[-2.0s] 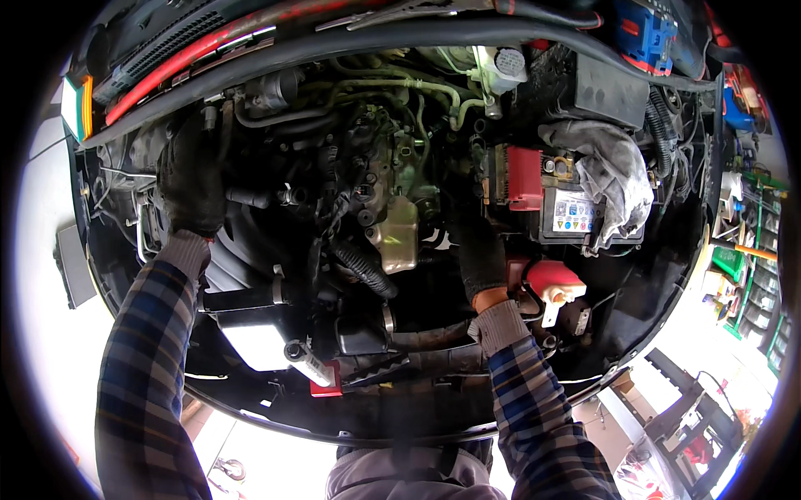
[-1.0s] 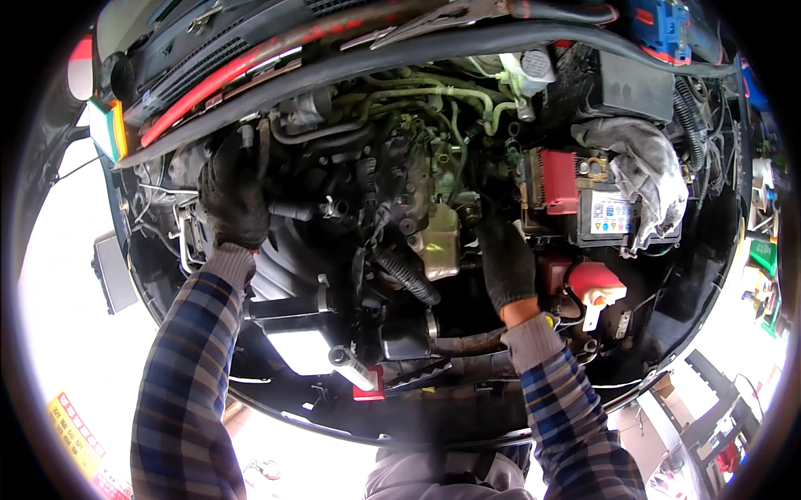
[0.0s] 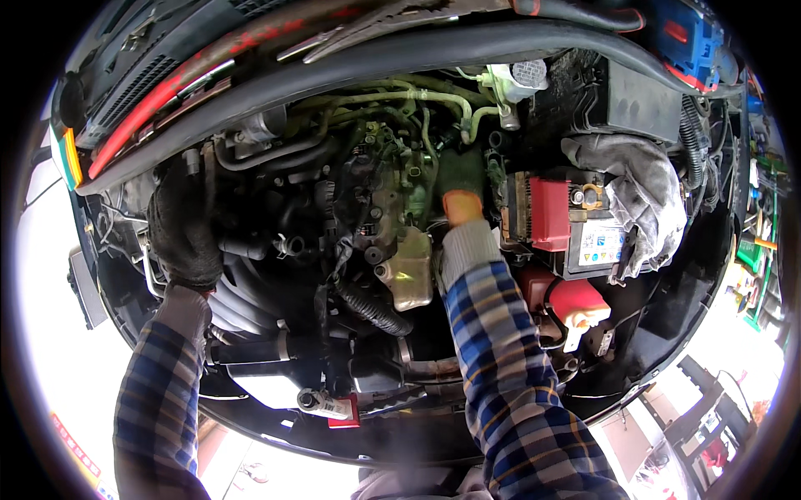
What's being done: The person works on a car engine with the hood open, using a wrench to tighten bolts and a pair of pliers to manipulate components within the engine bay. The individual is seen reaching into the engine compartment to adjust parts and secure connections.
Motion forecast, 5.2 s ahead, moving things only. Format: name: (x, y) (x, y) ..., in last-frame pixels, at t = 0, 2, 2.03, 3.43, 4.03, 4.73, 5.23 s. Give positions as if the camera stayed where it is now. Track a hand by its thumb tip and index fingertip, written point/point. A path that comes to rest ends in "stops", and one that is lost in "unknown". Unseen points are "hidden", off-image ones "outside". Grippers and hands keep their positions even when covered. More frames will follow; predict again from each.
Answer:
left hand: (195, 206)/(197, 161) (204, 194)/(186, 159) (201, 192)/(182, 159) (186, 195)/(176, 158) (164, 175)/(153, 137) (161, 166)/(148, 130) (161, 161)/(161, 141)
right hand: (447, 143)/(458, 141) (442, 163)/(444, 154) (443, 160)/(444, 153) (426, 371)/(430, 340) (394, 419)/(395, 396) (390, 417)/(400, 402) (401, 411)/(408, 397)

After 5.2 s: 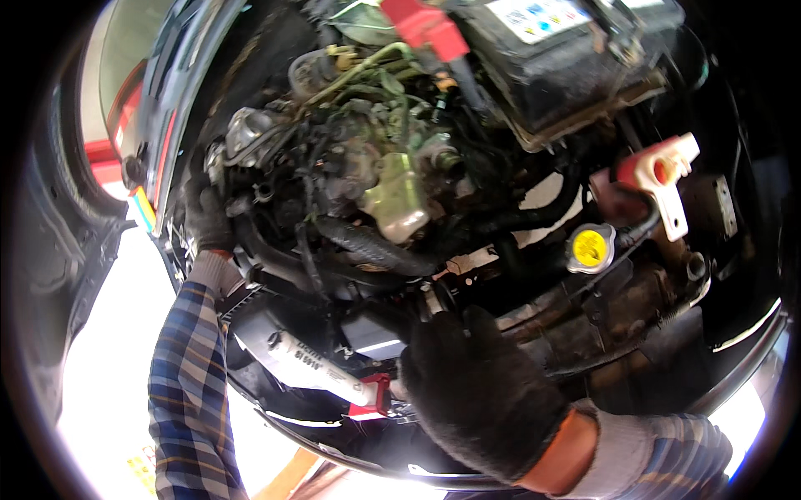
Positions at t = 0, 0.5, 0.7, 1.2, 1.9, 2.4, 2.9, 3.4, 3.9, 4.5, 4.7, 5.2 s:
left hand: (206, 189)/(207, 179) (222, 178)/(219, 164) (219, 184)/(217, 170) (217, 183)/(214, 167) (220, 184)/(217, 170) (227, 174)/(219, 160) (223, 183)/(215, 172) stops
right hand: (419, 381)/(431, 361) (458, 284)/(443, 231) (451, 136)/(453, 124) (464, 95)/(472, 101) (439, 85)/(451, 86) (448, 79)/(458, 67) (415, 91)/(446, 65) (418, 89)/(446, 67) (425, 91)/(458, 52) (435, 96)/(447, 72) (445, 95)/(450, 74) (448, 92)/(456, 86)

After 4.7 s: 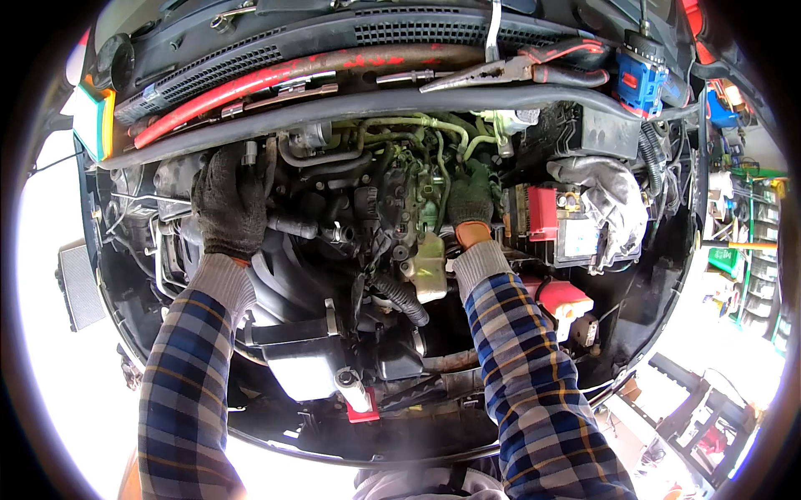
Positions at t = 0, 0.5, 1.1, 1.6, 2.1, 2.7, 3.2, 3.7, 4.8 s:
left hand: (258, 161)/(247, 144) (256, 166)/(247, 141) (249, 168)/(240, 145) (255, 166)/(246, 142) (248, 162)/(247, 134) (232, 163)/(229, 134) (234, 158)/(218, 126) (187, 150)/(189, 122) (226, 130)/(234, 106)
right hand: (459, 179)/(470, 161) (458, 173)/(462, 166) (450, 188)/(456, 182) (473, 178)/(460, 180) (451, 189)/(455, 178) (459, 231)/(457, 219) (444, 233)/(443, 223) (478, 389)/(475, 376) (453, 422)/(451, 409)

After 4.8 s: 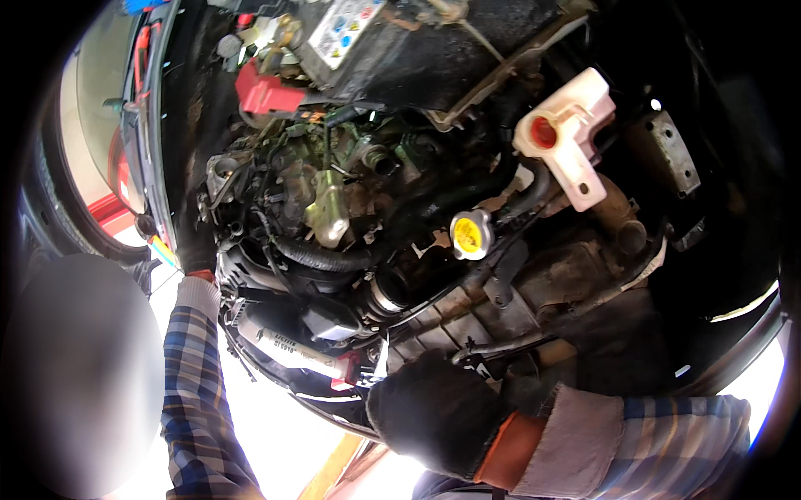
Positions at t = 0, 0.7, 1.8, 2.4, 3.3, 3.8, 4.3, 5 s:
left hand: (199, 214)/(196, 200) (365, 121)/(380, 108) (238, 193)/(231, 171) (241, 205)/(235, 176) (243, 202)/(237, 174) (238, 209)/(233, 179) (363, 93)/(358, 84) (358, 94)/(360, 88)
right hand: (424, 401)/(415, 381) (423, 397)/(405, 373) (355, 261)/(334, 232) (379, 100)/(393, 95) (386, 46)/(377, 60) (399, 57)/(388, 76) (412, 65)/(389, 82) (416, 60)/(394, 75)

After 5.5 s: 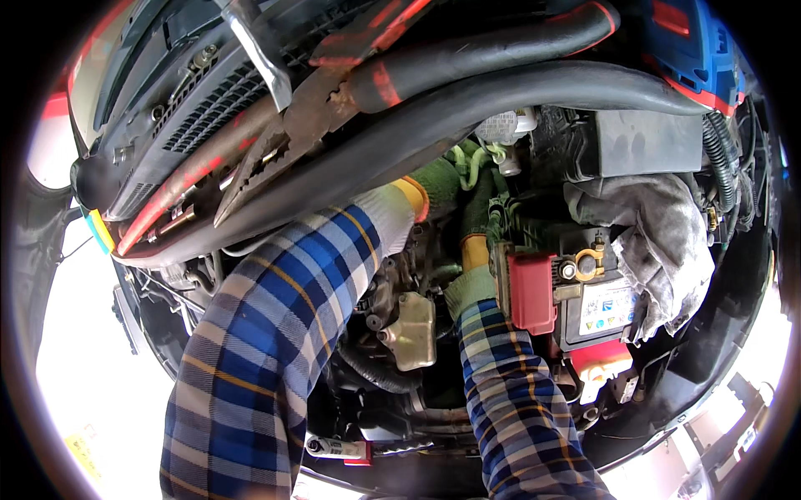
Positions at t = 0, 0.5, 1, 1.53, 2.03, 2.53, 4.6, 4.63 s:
chrome ratchet wrench: hidden (430, 235) (271, 237) (276, 251) (287, 242) (291, 239) (302, 228) (309, 227)
left hand: (463, 185)/(462, 178) (410, 211)/(395, 202) (259, 262)/(252, 236) (261, 269)/(252, 239) (270, 266)/(255, 241) (272, 260)/(259, 238) (274, 245)/(268, 215) (276, 246)/(269, 217)
right hand: (498, 172)/(464, 160) (487, 170)/(457, 162) (487, 174)/(463, 168) (460, 176)/(462, 169) (466, 177)/(476, 169) (461, 174)/(470, 169) (458, 441)/(449, 423) (467, 439)/(458, 423)

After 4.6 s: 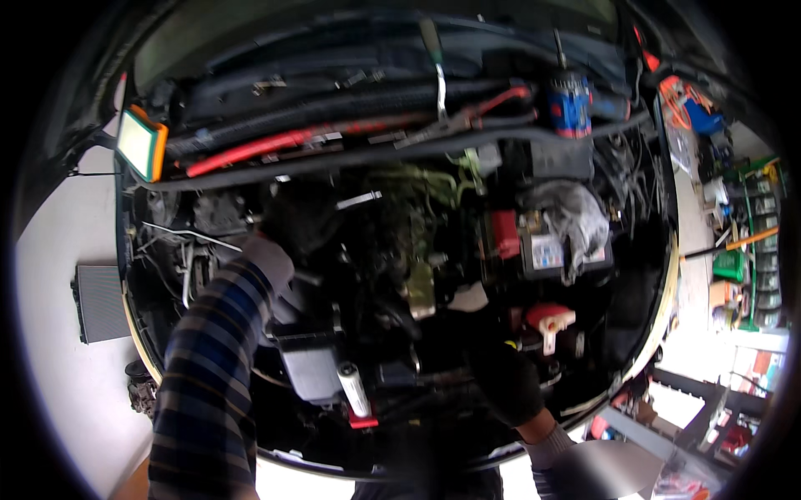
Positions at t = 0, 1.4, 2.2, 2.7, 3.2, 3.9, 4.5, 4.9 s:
blue cordless impact driver: (569, 105) (569, 105) (569, 105) (569, 105) (569, 105) (541, 30) (534, 36) (534, 36)
chrome ratchet wrench: (357, 200) (353, 192) (305, 257) (336, 104) hidden hidden hidden hidden
left hand: (327, 209)/(327, 187) (337, 202)/(341, 182) (283, 300)/(290, 279) (313, 106)/(316, 90) (552, 112)/(561, 78) (540, 52)/(539, 19) (534, 104)/(508, 86) (527, 92)/(511, 78)
right hand: (468, 357)/(461, 338) (506, 419)/(509, 413) (500, 407)/(507, 388) (495, 408)/(503, 393) (508, 406)/(515, 390) (497, 422)/(502, 412) (493, 427)/(499, 414) (501, 424)/(507, 414)

